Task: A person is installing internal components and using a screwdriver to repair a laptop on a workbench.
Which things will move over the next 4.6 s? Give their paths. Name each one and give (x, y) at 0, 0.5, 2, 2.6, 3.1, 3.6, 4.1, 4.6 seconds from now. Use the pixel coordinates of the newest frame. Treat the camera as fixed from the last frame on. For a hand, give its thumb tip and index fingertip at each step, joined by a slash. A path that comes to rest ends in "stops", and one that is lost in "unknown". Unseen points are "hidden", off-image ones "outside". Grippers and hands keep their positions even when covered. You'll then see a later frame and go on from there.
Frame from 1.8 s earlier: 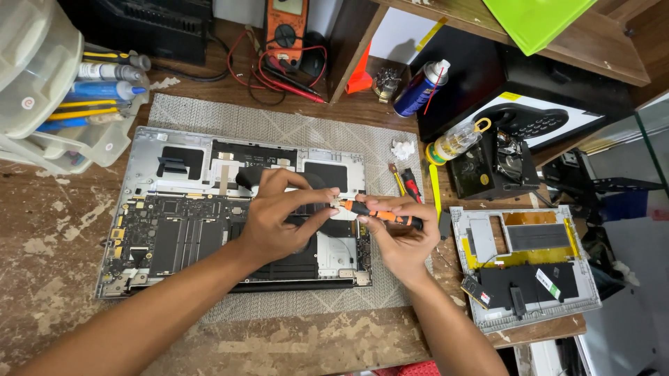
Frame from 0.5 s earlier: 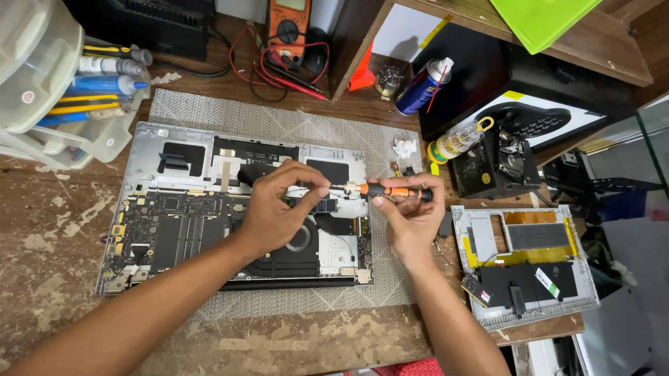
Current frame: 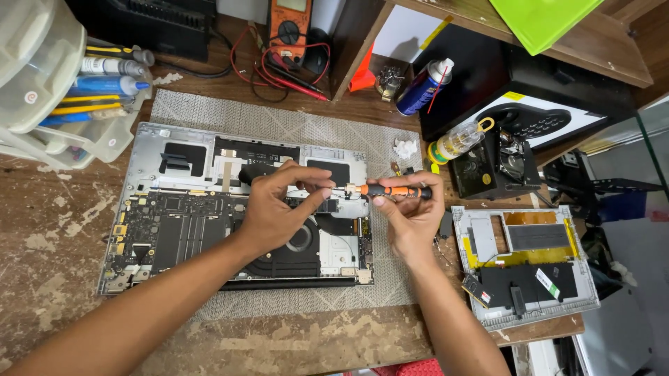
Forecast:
orange and black precision screwdriver: (392, 191) (394, 193) (393, 186) (385, 191) (372, 194) stops
left hand: (329, 190)/(330, 175) (328, 190)/(330, 175) (332, 196)/(337, 180) (327, 214)/(327, 211) stops
right hand: (378, 199)/(410, 181) (379, 203)/(414, 182) (384, 188)/(411, 166) (376, 197)/(414, 171) (368, 202)/(397, 180) (363, 202)/(390, 178) (360, 203)/(387, 181) (371, 202)/(396, 181)

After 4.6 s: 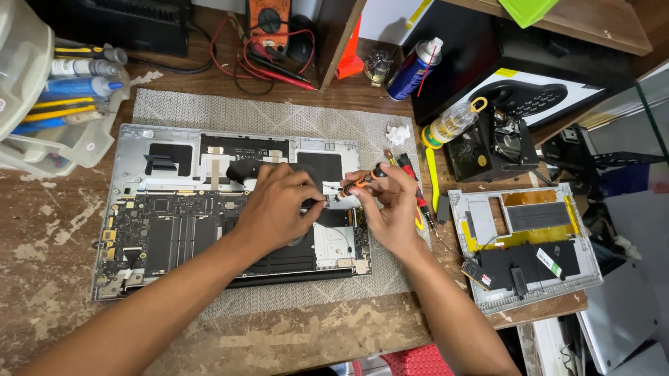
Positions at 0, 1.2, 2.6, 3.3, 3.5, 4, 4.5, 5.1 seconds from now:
orange and black precision screwdriver: (361, 183) (360, 183) (349, 190) (352, 184) stops
right hand: (364, 191)/(388, 169) (359, 192)/(386, 168) (337, 202)/(367, 182) (346, 194)/(378, 177) (339, 198)/(366, 174) (340, 200)/(368, 179) (341, 198)/(370, 178) (334, 200)/(368, 176)

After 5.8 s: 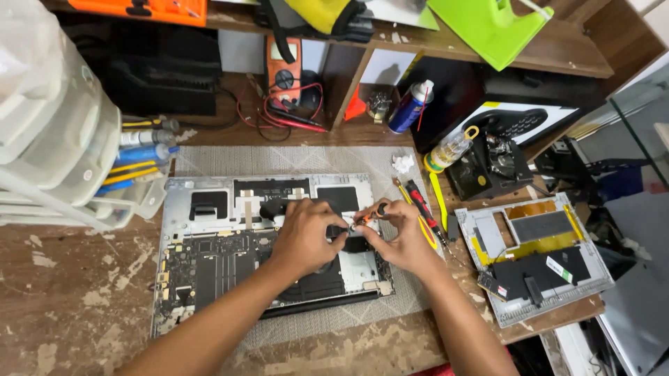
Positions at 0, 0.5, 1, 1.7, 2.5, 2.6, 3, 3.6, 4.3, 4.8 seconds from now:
right hand: (362, 230)/(387, 210) (368, 230)/(393, 214) (360, 226)/(367, 201) (372, 230)/(385, 209) (362, 227)/(380, 207) (360, 226)/(381, 205) (370, 227)/(386, 207) (365, 223)/(389, 203) (368, 224)/(385, 204) (361, 223)/(382, 202)

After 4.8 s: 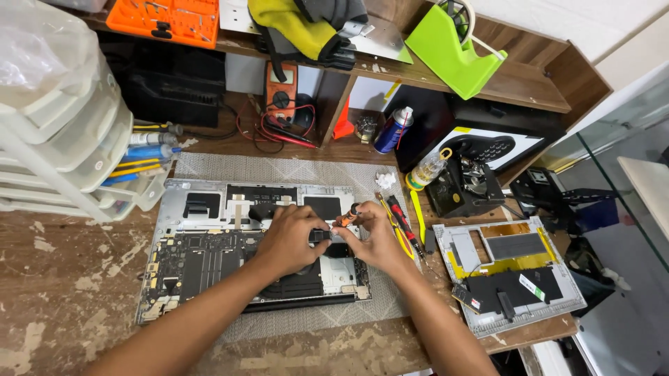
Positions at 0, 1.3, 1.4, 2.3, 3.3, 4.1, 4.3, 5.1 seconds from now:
orange and black precision screwdriver: (347, 218) (350, 219) (349, 220) (349, 219) (345, 221) (355, 211) stops
right hand: (341, 230)/(360, 210) (344, 228)/(360, 203) (344, 228)/(357, 206) (335, 229)/(352, 206) (333, 229)/(337, 213) (343, 221)/(363, 194) stops

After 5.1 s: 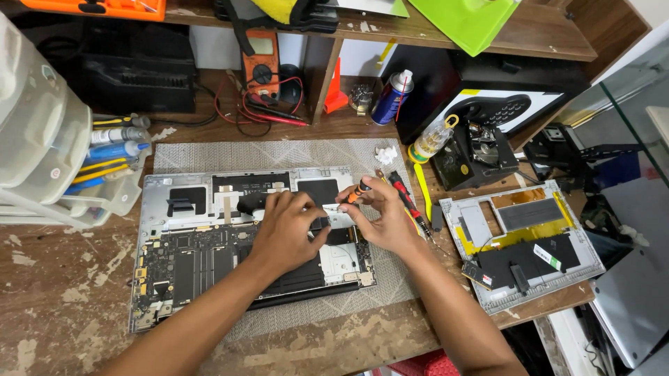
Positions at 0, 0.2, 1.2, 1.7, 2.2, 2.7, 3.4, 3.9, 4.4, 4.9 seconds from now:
left hand: (324, 232)/(322, 220) (325, 230)/(322, 219) (320, 217)/(315, 216) (312, 207)/(310, 211) (308, 230)/(311, 217) (310, 220)/(311, 216) (291, 226)/(308, 216) (293, 230)/(309, 217) (291, 231)/(308, 215) (303, 231)/(310, 213)

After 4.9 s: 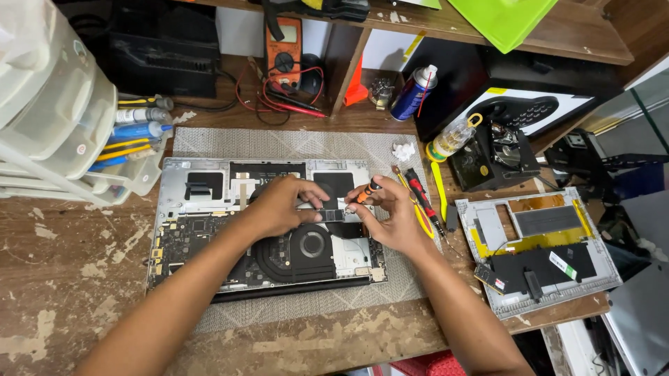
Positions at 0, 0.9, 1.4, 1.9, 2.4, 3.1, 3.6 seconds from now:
orange and black precision screwdriver: (364, 195) (364, 195) (366, 194) (379, 182) (386, 186) hidden hidden
left hand: (317, 222)/(326, 205) (327, 209)/(327, 204) (328, 224)/(332, 226) (324, 216)/(331, 215) (324, 219)/(333, 214) stops
right hand: (353, 205)/(374, 174) (351, 206)/(372, 176) (353, 205)/(374, 175) (366, 194)/(385, 159) (378, 203)/(373, 180) (369, 197)/(362, 179) (339, 214)/(341, 214)

